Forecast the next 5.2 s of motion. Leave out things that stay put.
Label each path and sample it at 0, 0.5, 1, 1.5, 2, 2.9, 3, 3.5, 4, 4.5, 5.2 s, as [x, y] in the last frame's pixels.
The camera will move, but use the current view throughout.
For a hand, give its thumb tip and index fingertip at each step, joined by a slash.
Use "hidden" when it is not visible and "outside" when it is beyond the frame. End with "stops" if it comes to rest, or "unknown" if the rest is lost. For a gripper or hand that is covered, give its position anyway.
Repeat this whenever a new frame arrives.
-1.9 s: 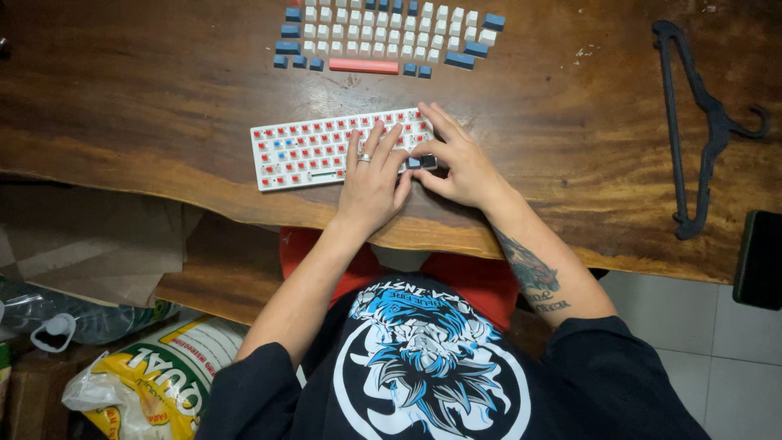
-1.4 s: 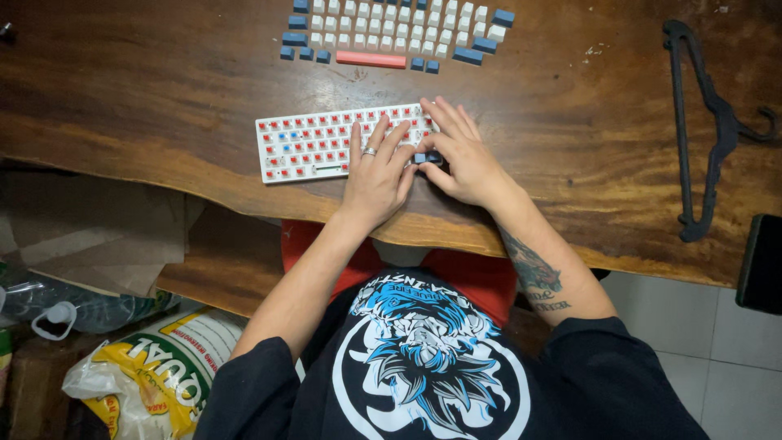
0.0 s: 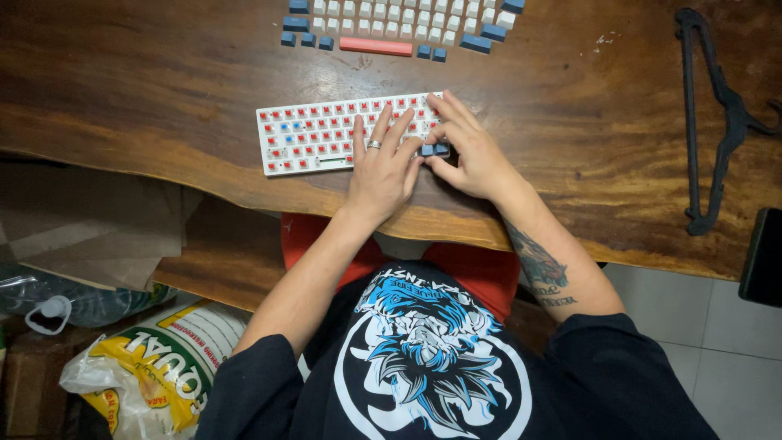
small blue keycap: [426, 150] [426, 150] [426, 150] [430, 147] [465, 86] [463, 53] stops
small blue keycap: [441, 149] [441, 149] [441, 149] [441, 149] [441, 149] [441, 149] [441, 149] [444, 149] [450, 148] [458, 146] [460, 144]
left hand: [419, 161]/[418, 144] [419, 160]/[420, 138] [419, 161]/[422, 139] [420, 158]/[418, 137] [434, 168]/[422, 126] [436, 165]/[423, 123] [436, 165]/[425, 123] [439, 160]/[437, 134] [441, 159]/[436, 141] [442, 156]/[442, 130] [440, 154]/[439, 131]
right hand: [428, 161]/[434, 142] [428, 162]/[433, 142] [428, 164]/[434, 144] [436, 158]/[438, 134] [469, 93]/[478, 83] [467, 64]/[477, 44] [469, 71]/[479, 49] [452, 155]/[454, 133] stops

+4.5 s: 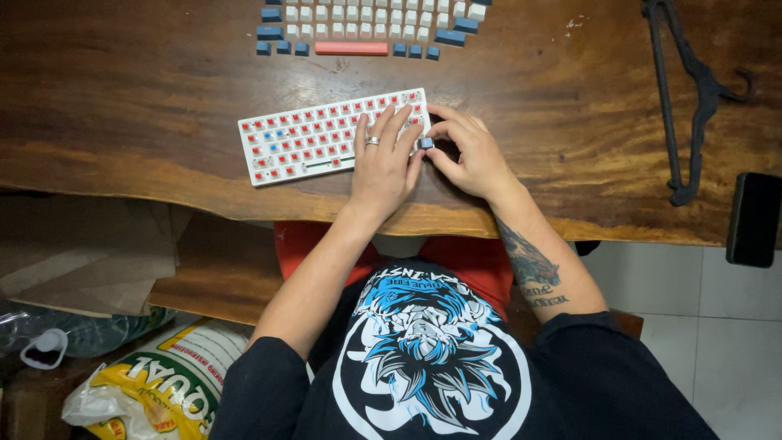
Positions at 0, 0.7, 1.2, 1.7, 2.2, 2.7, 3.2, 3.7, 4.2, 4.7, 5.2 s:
small blue keycap: [425, 143] [425, 141] [427, 142] [427, 143] [427, 142] [427, 141] [424, 138] [437, 80] [442, 46] stops
left hand: [420, 154]/[417, 129] [418, 152]/[414, 130] [418, 151]/[416, 130] [417, 153]/[415, 127] [418, 152]/[417, 126] [419, 152]/[416, 132] [410, 152]/[406, 117] [357, 153]/[335, 126] stops
right hand: [429, 153]/[432, 135] [428, 153]/[429, 133] [427, 153]/[427, 133] [427, 154]/[427, 131] [429, 154]/[427, 132] [428, 152]/[428, 130] [427, 152]/[427, 128] [442, 85]/[446, 71] [445, 50]/[449, 37] [427, 49]/[432, 40] [446, 50]/[449, 40]

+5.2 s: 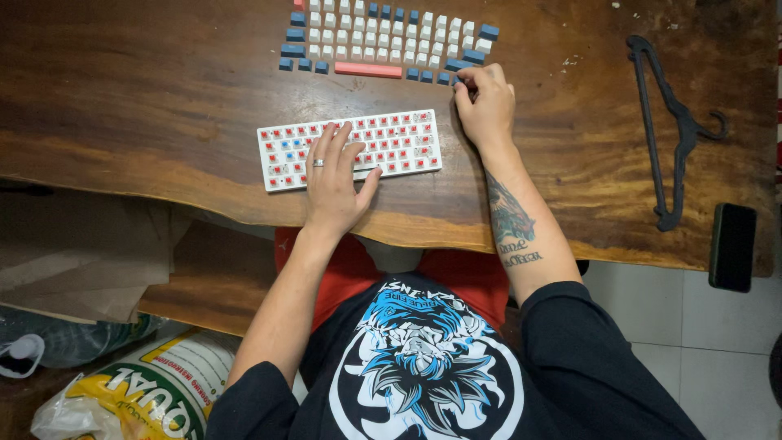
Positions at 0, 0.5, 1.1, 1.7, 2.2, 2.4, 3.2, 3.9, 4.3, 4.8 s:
white mechanical keyboard: [349, 150] [347, 158] [354, 138] [355, 140] [350, 136] [357, 132] [468, 133] [490, 126] [489, 125] [498, 123]
small blue keycap: [457, 82] [460, 74] [464, 65] stops
left hand: [377, 171]/[361, 146] [381, 187]/[363, 146] [348, 166]/[316, 119] [366, 179]/[334, 123] [305, 181]/[284, 98] [309, 172]/[296, 90] [412, 155]/[420, 86] [436, 150]/[438, 79] [437, 150]/[437, 78] [444, 157]/[453, 108]
right hand: [457, 86]/[460, 77] [440, 104]/[440, 91] [362, 167]/[355, 130] [362, 175]/[360, 127] [417, 166]/[407, 95] [425, 159]/[418, 88] [520, 175]/[536, 107] [533, 172]/[553, 115] [514, 160]/[547, 108] [450, 161]/[471, 111]

